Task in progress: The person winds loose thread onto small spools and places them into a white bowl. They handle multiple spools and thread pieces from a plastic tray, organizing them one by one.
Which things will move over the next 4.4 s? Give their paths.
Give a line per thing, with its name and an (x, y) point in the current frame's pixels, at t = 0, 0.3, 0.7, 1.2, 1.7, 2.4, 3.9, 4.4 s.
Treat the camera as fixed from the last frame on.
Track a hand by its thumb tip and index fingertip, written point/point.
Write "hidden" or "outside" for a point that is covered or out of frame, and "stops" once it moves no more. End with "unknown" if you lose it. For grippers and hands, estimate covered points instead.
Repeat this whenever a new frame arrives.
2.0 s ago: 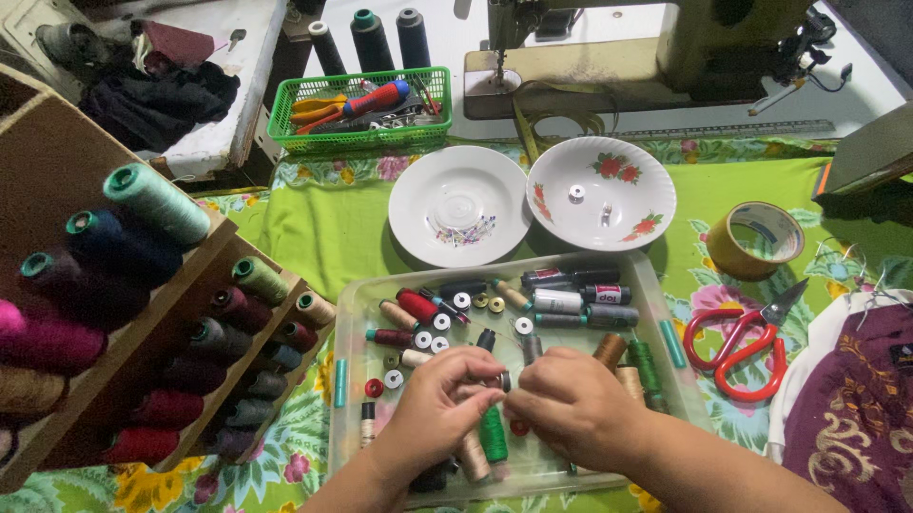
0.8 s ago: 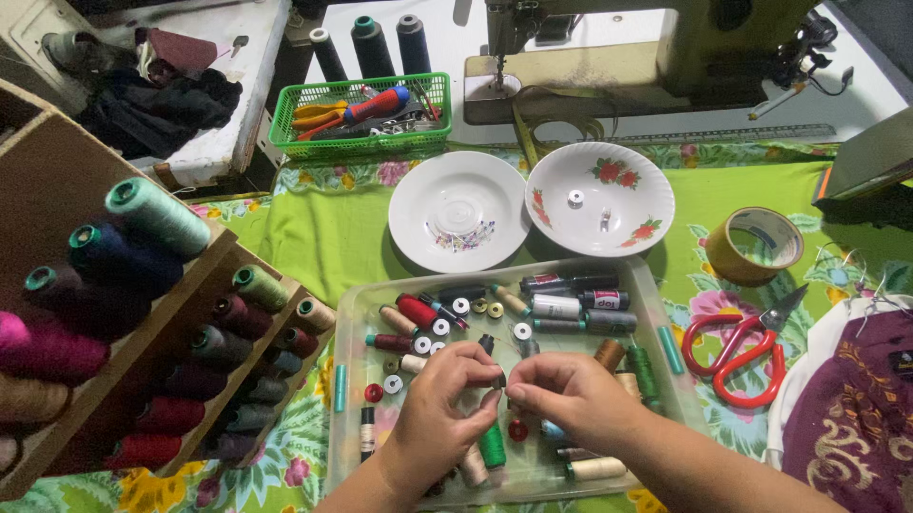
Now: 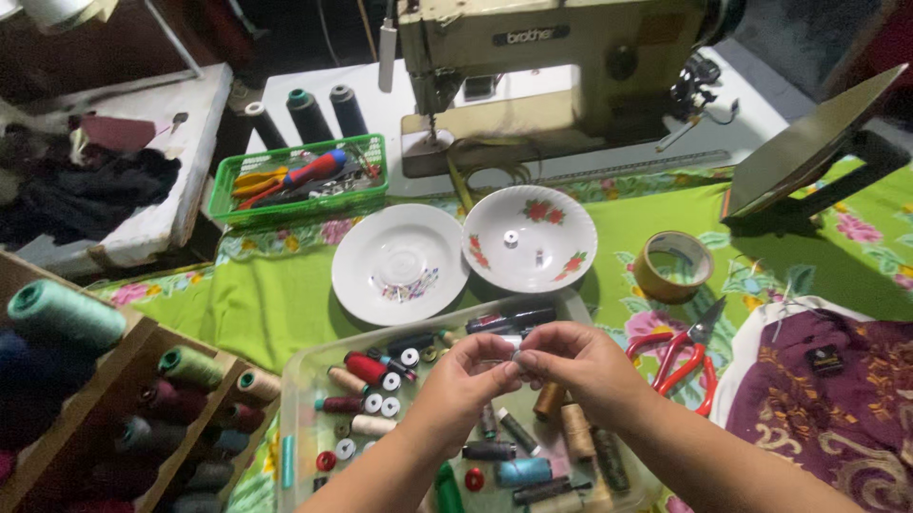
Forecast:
small silver metal bobbin: (516, 356) (534, 311) (534, 267) (525, 232) stops
silver bobbin with dark thread: hidden hidden hidden hidden hidden hidden (465, 361) (438, 435)
left hand: (512, 366)/(513, 352) (527, 310)/(534, 303) (524, 274)/(525, 259) (521, 279)/(518, 258) (509, 320)/(514, 303) (432, 416)/(434, 392) (444, 473)/(443, 464) (449, 456)/(435, 412)
right hand: (530, 359)/(525, 353) (557, 307)/(540, 300) (556, 267)/(542, 260) (558, 271)/(545, 267) (529, 312)/(515, 306) (455, 371)/(460, 367) (479, 370)/(479, 346) (454, 416)/(445, 395)

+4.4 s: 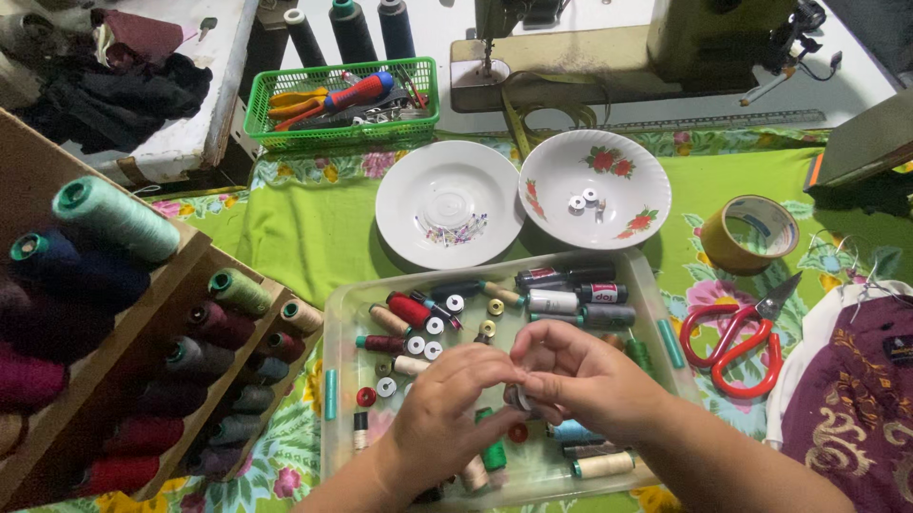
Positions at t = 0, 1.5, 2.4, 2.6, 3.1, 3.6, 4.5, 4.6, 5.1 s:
silver bobbin with dark thread: (518, 396) (463, 368) (467, 371) (466, 373) hidden hidden (503, 372) (503, 372) (490, 376)
left hand: (525, 418)/(519, 373) (485, 376)/(482, 364) (491, 380)/(486, 368) (493, 383)/(488, 369) (473, 358)/(474, 343) (480, 371)/(478, 349) (494, 385)/(508, 359) (502, 399)/(507, 362) (485, 383)/(495, 364)
right hand: (530, 378)/(518, 356) (531, 379)/(532, 350) (522, 398)/(529, 377) (543, 418)/(553, 420) (664, 295)/(637, 309) (522, 365)/(533, 356) (516, 392)/(526, 384) (517, 392)/(523, 382) (520, 400)/(512, 390)

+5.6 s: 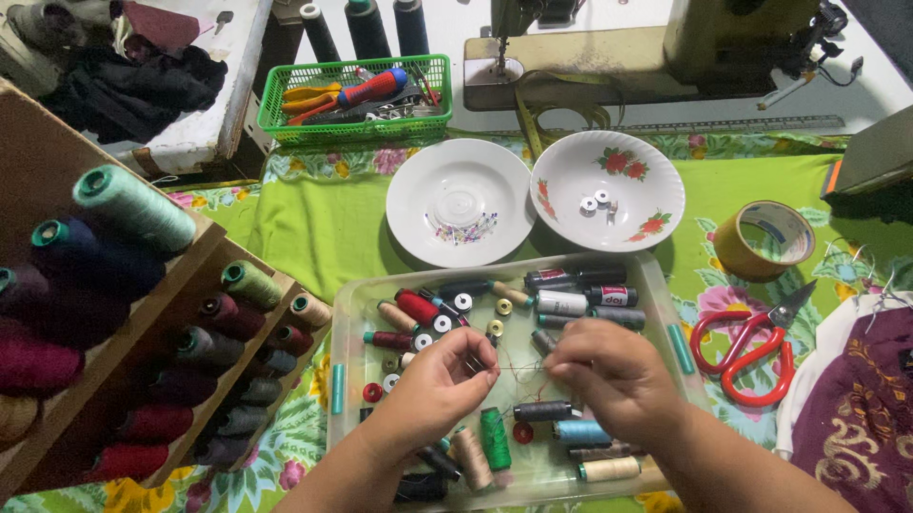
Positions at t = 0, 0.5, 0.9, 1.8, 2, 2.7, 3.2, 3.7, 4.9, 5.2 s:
silver bobbin with dark thread: (474, 363) (471, 362) (468, 361) (482, 361) (494, 379) (513, 377) (511, 369) (507, 372) (509, 381) (517, 409)
left hand: (499, 375)/(495, 363) (490, 374)/(490, 364) (492, 373)/(490, 361) (490, 375)/(496, 334) (504, 395)/(512, 349) (518, 397)/(504, 369) (509, 397)/(502, 365) (500, 387)/(499, 357) (503, 388)/(512, 366) (503, 410)/(513, 396)
right hand: (554, 368)/(547, 363) (549, 371)/(548, 347) (565, 363)/(563, 366) (530, 373)/(525, 349) (512, 412)/(504, 373) (525, 399)/(525, 368) (525, 384)/(520, 351) (527, 407)/(518, 391) (522, 391)/(508, 363) (537, 369)/(534, 368)

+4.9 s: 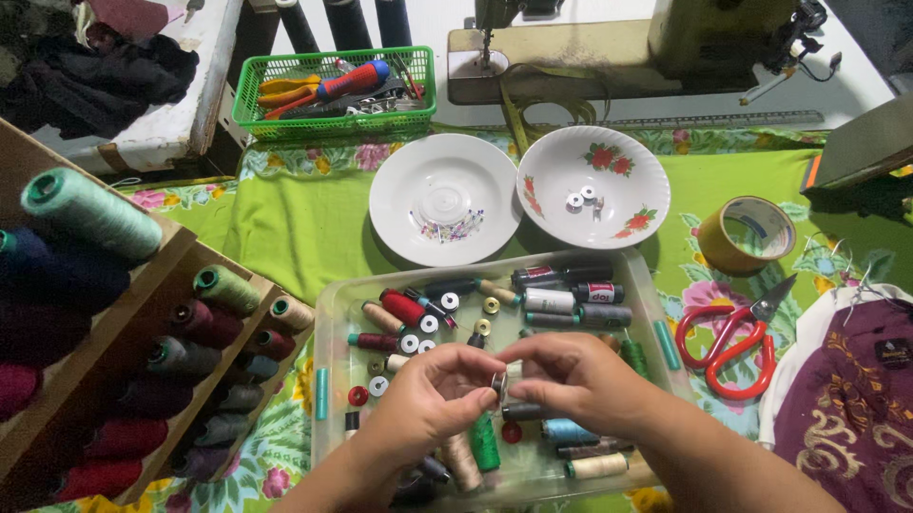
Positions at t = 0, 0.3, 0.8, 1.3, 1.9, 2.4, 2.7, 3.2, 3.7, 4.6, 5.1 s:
silver bobbin with dark thread: (501, 386) (509, 414) (505, 385) (499, 378) (511, 399) (515, 390) (502, 382) (517, 397) (519, 397) (500, 375) (502, 381)
left hand: (495, 393)/(504, 370) (495, 417)/(505, 400) (496, 401)/(500, 374) (486, 385)/(494, 365) (496, 414)/(508, 388) (499, 408)/(511, 381) (489, 401)/(501, 371) (501, 417)/(511, 389) (503, 416)/(515, 388) (493, 392)/(498, 364) (492, 397)/(499, 367)
right hand: (514, 395)/(499, 367) (529, 372)/(526, 371) (526, 405)/(497, 327) (523, 389)/(512, 374) (540, 385)/(527, 365) (540, 399)/(530, 380) (535, 400)/(519, 376) (546, 381)/(530, 364) (546, 393)/(532, 375) (534, 420)/(516, 394) (537, 404)/(516, 380)

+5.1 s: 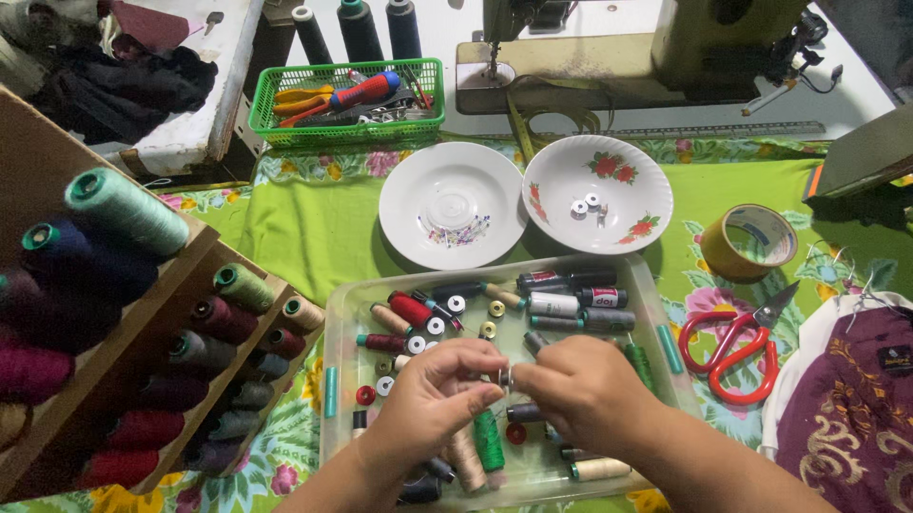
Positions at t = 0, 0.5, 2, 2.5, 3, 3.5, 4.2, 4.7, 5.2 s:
silver bobbin with dark thread: (505, 378) (513, 390) (504, 372) (502, 372) (505, 383) (514, 394) (507, 382) (517, 401) (522, 402)
left hand: (495, 393)/(502, 364) (496, 407)/(510, 382) (496, 388)/(500, 362) (492, 389)/(499, 362) (492, 397)/(502, 373) (497, 408)/(509, 383) (492, 399)/(503, 371) (498, 415)/(511, 392) (507, 421)/(516, 397)
right hand: (538, 400)/(519, 377) (540, 391)/(525, 369) (537, 422)/(518, 396) (539, 412)/(515, 384) (537, 400)/(521, 376) (538, 382)/(533, 370) (536, 396)/(523, 378) (540, 385)/(531, 369) (539, 403)/(529, 384)

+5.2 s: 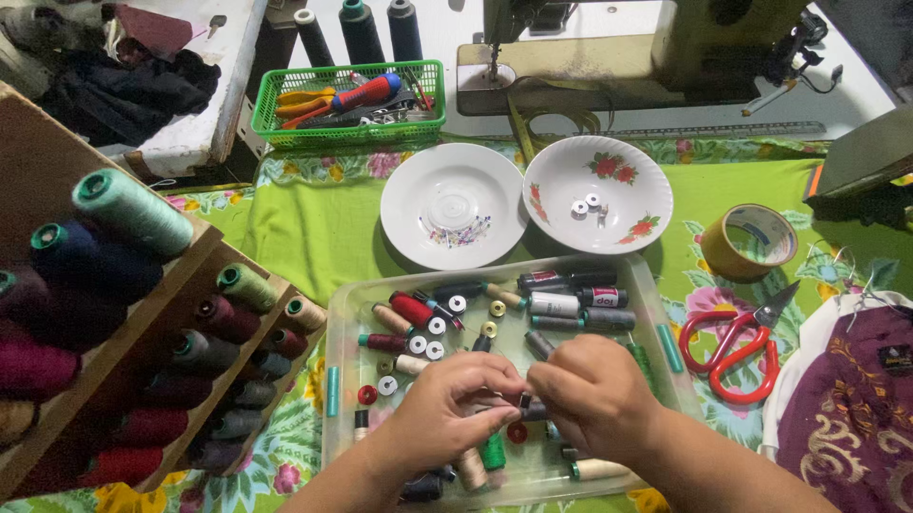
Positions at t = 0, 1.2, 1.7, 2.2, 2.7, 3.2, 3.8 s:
silver bobbin with dark thread: (524, 400) (522, 398) (521, 389) (515, 380) (503, 371) stops
left hand: (509, 419)/(517, 395) (504, 418)/(516, 391) (505, 408)/(511, 385) (502, 399)/(508, 376) (494, 388)/(499, 363) stops
right hand: (540, 401)/(530, 381) (542, 396)/(531, 375) (538, 414)/(532, 392) (530, 418)/(518, 395) (533, 415)/(516, 390) (532, 411)/(520, 386) (529, 402)/(520, 383)

